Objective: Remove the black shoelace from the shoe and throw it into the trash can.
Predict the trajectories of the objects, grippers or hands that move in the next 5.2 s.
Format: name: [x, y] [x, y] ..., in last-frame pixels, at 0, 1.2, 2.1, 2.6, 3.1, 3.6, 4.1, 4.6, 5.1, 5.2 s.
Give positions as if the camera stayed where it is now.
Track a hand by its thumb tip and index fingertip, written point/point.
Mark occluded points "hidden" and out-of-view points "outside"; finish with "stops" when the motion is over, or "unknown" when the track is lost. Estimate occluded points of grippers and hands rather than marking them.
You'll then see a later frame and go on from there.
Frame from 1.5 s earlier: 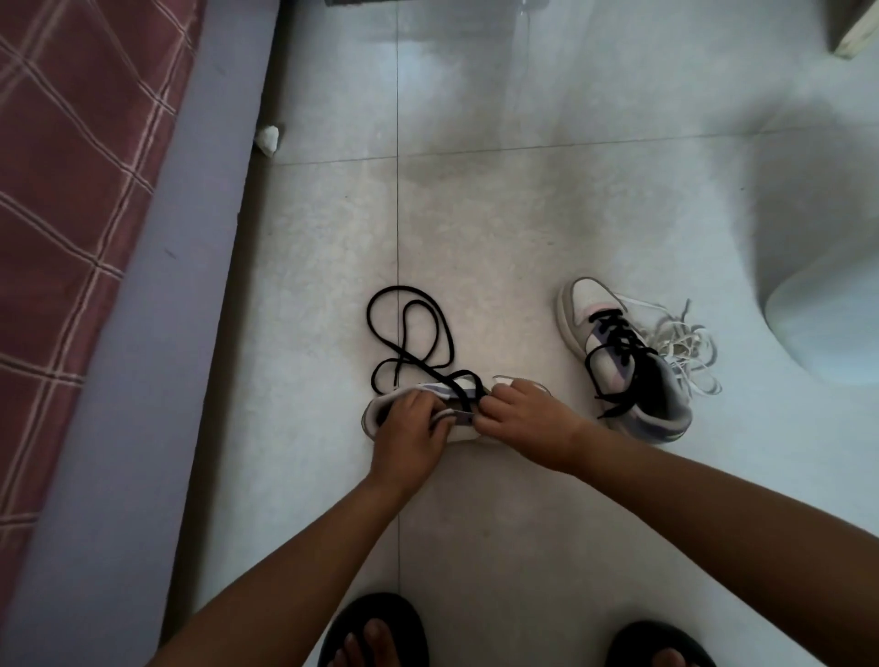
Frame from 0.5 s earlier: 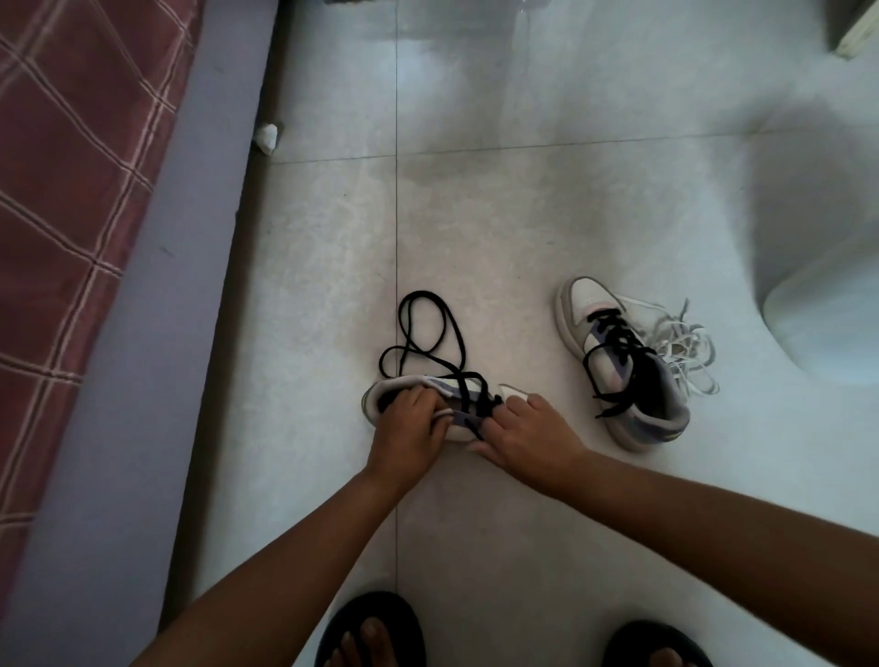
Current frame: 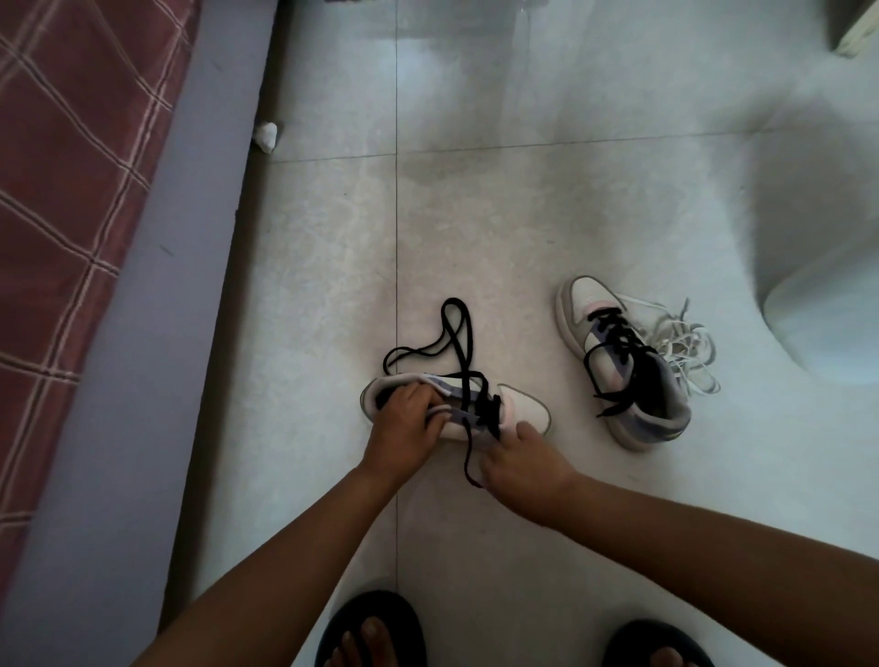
white and purple sneaker: [456, 408] [454, 402] [451, 396] [438, 388] [504, 438] stops
black shoelace: [463, 369] [479, 387] [479, 444] [501, 440] [492, 391] [495, 396] [487, 407] [496, 414] [495, 412] [492, 407]
left hand: [445, 409]/[437, 411] [445, 408]/[435, 414] [443, 405]/[437, 407] [433, 395]/[426, 401] [481, 401]/[476, 390] [474, 389]/[467, 399] [484, 408]/[508, 445] [410, 395]/[426, 413] [410, 528]/[419, 542] [450, 530]/[443, 546]
right hand: [507, 495]/[515, 475] [477, 413]/[484, 409] [470, 412]/[481, 407] [499, 534]/[508, 527] [497, 403]/[512, 385] [509, 381]/[511, 417] [486, 428]/[504, 458] [622, 331]/[606, 322] [672, 344]/[669, 342] [611, 364]/[608, 359]

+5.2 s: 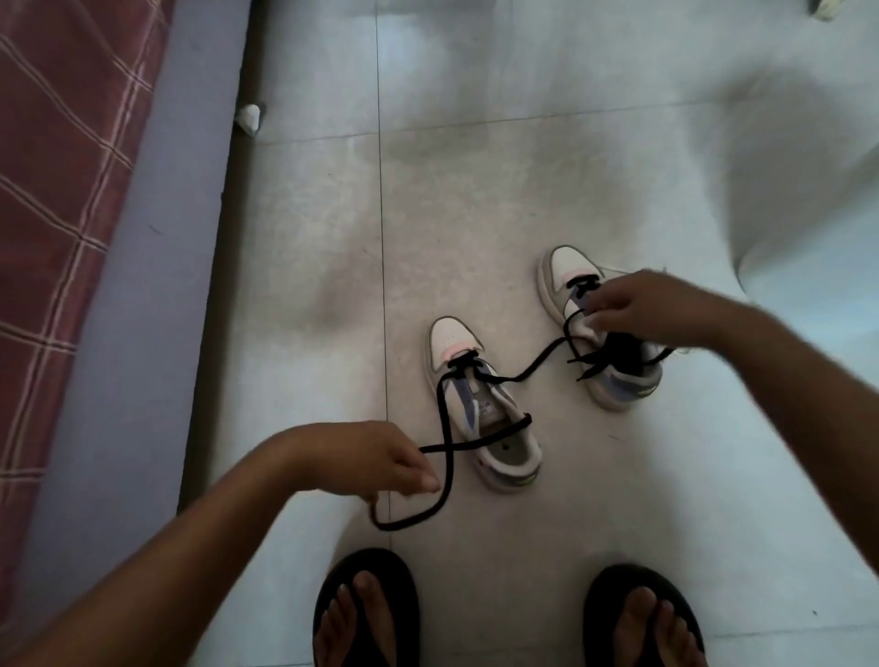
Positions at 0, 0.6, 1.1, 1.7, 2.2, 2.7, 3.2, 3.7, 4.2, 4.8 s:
white and purple sneaker: [481, 404] [481, 404] [483, 402] [500, 397] [497, 399] [495, 396] [493, 393] [499, 396] [508, 383] [507, 383]
black shoelace: [471, 367] [476, 375] [494, 378] [510, 366] [503, 371] [501, 366] [495, 367] [482, 384] [493, 367] [499, 359]
left hand: [432, 479]/[427, 495] [489, 415]/[490, 430] [453, 398]/[466, 359] [454, 397]/[464, 395] [439, 404]/[471, 399] [468, 421]/[473, 407] [465, 419]/[465, 403] [451, 410]/[444, 398] [401, 383]/[406, 375] [467, 378]/[466, 391]
right hand: [584, 324]/[582, 320] [519, 427]/[524, 418] [494, 445]/[501, 408] [510, 412]/[518, 401] [515, 399]/[502, 377] [509, 398]/[499, 375] [507, 398]/[498, 375] [516, 396]/[505, 370] [524, 388]/[518, 369] [516, 387]/[514, 374]

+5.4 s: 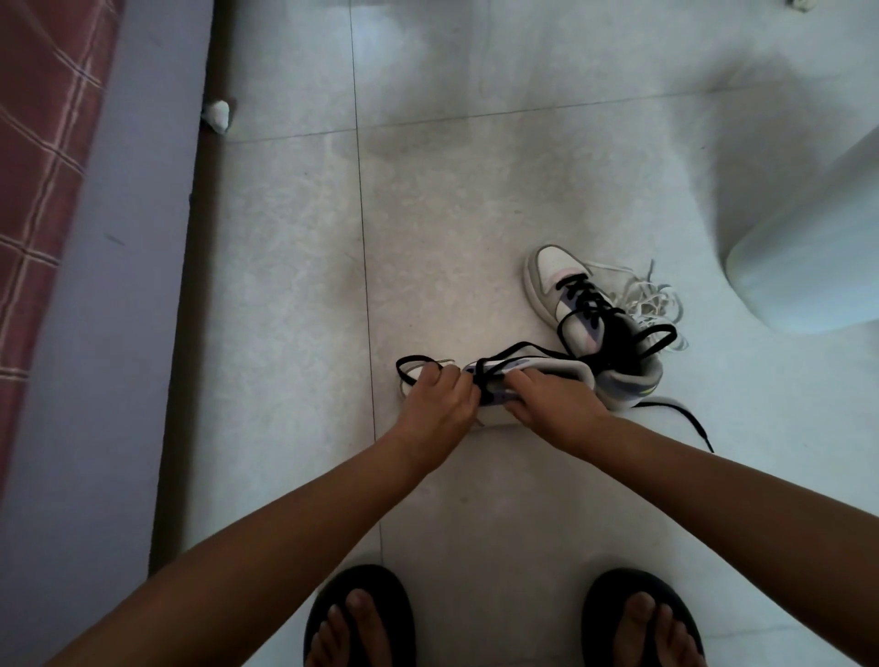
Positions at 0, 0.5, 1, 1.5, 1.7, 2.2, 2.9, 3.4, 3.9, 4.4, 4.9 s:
white and purple sneaker: [496, 391] [520, 384] [518, 385] [516, 388] [515, 387] [486, 404] [435, 390] stops
black shoelace: [488, 367] [469, 367] [494, 363] [446, 371] [444, 365] [464, 326] [479, 373] [463, 341] [461, 332] [464, 336] [468, 345]
left hand: [454, 400]/[454, 410] [311, 389]/[318, 382] [463, 418]/[469, 407] [300, 422]/[310, 411] [341, 389]/[340, 386] [415, 395]/[397, 401] [392, 389]/[402, 362] [425, 409]/[416, 389] [433, 390]/[424, 381] stops
right hand: [504, 396]/[508, 378] [528, 385]/[534, 375] [523, 391]/[528, 376] [522, 390]/[528, 378] [519, 392]/[526, 379] [477, 414]/[482, 425] [505, 367]/[511, 380] [485, 322]/[469, 305] [464, 384]/[458, 380] [449, 391]/[469, 401] [476, 424]/[475, 403]

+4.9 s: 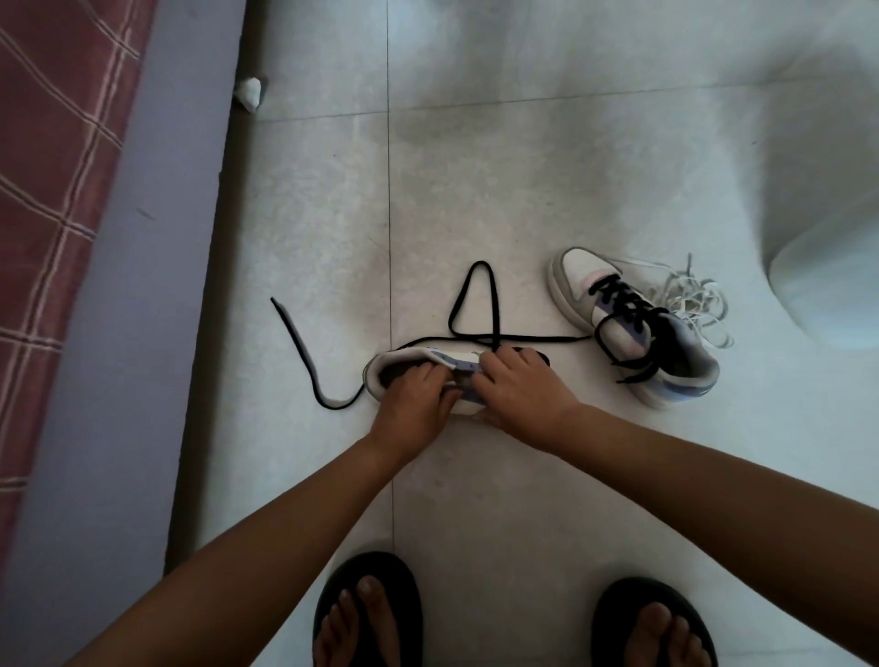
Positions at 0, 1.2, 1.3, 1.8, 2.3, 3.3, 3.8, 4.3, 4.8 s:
white and purple sneaker: [460, 382] [461, 382] [461, 383] [455, 377] [454, 374] [449, 361] [448, 364] [433, 367] [486, 410]
black shoelace: [492, 340] [492, 354] [494, 355] [485, 356] [482, 346] [485, 351] [485, 352] [469, 346] [479, 356]
left hand: [455, 386]/[449, 375] [455, 378]/[447, 377] [456, 381]/[449, 380] [451, 377]/[442, 383] [452, 379]/[443, 385] [447, 365]/[436, 371] [447, 366]/[436, 372] [435, 363]/[423, 370] [463, 363]/[457, 351]
right hand: [496, 420]/[495, 399] [527, 439]/[521, 434] [519, 426]/[514, 414] [531, 460]/[524, 451] [487, 389]/[490, 390] [498, 412]/[508, 404] [527, 439]/[513, 434] [557, 500]/[575, 498] [508, 376]/[505, 349]

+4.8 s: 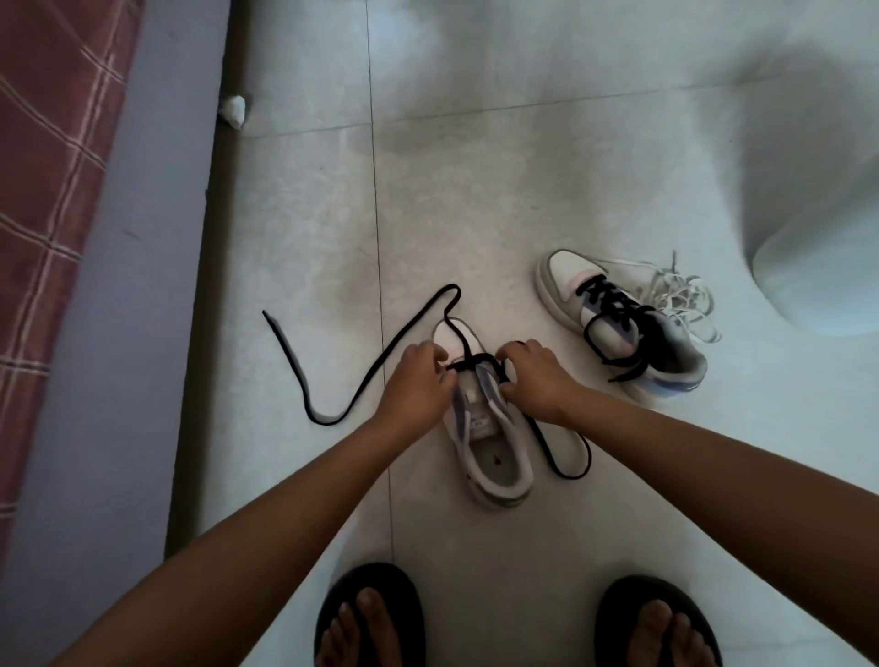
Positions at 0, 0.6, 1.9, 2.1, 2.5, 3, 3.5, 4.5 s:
white and purple sneaker: [479, 414] [485, 414] [471, 414] [472, 416] [479, 428] [472, 414] [525, 406] [535, 409]
black shoelace: [470, 360] [482, 353] [508, 344] [536, 341] [536, 341] [549, 337] [514, 351] [425, 359]
left hand: [455, 368]/[448, 357] [472, 371]/[484, 369] [427, 384]/[429, 374] [440, 377]/[427, 395] [443, 393]/[437, 405] [428, 368]/[436, 348] [348, 257]/[357, 248] [476, 387]/[492, 354]
right hand: [499, 380]/[496, 352] [493, 375]/[478, 350] [559, 344]/[555, 322] [493, 414]/[498, 386] [508, 406]/[503, 380] [509, 410]/[500, 380] [554, 397]/[554, 379] [561, 394]/[555, 374]

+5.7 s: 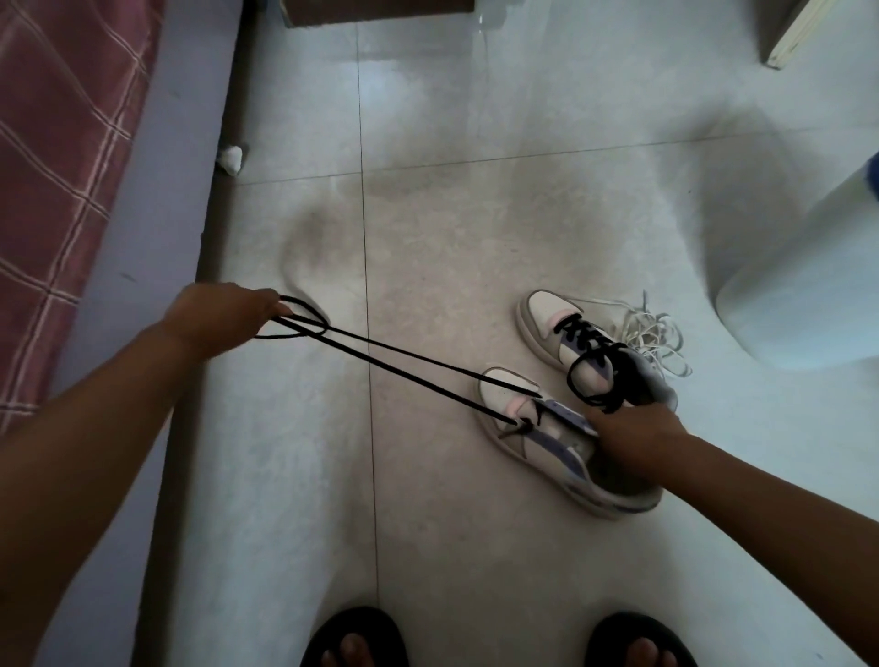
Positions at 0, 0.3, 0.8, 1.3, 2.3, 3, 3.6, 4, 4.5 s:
white and purple sneaker: [563, 444] [579, 449] [490, 406] [490, 406] [504, 386] [435, 359] [395, 373] stops
black shoelace: [357, 351] [289, 335] [361, 317] [525, 266] outside hidden hidden hidden hidden
white and purple sneaker: [597, 359] [597, 359] [597, 359] [597, 359] [597, 359] [585, 368] [562, 396] stops
black shoelace: [592, 352] [592, 352] [592, 352] [592, 352] [592, 352] [592, 352] [545, 380] [523, 395] [531, 384]
left hand: [273, 303]/[263, 304] [214, 313]/[204, 309] [330, 283]/[357, 260] [432, 220]/[450, 206] [563, 460]/[570, 440] [441, 466]/[443, 445] [519, 426]/[498, 390] [496, 431]/[481, 420] [511, 396]/[500, 371]
right hand: [589, 436]/[582, 405] [604, 426]/[630, 418] [475, 382]/[493, 294] [565, 284]/[551, 301] outside [568, 462]/[558, 443] [553, 404]/[541, 379] [538, 391]/[538, 393] [565, 369]/[561, 366]

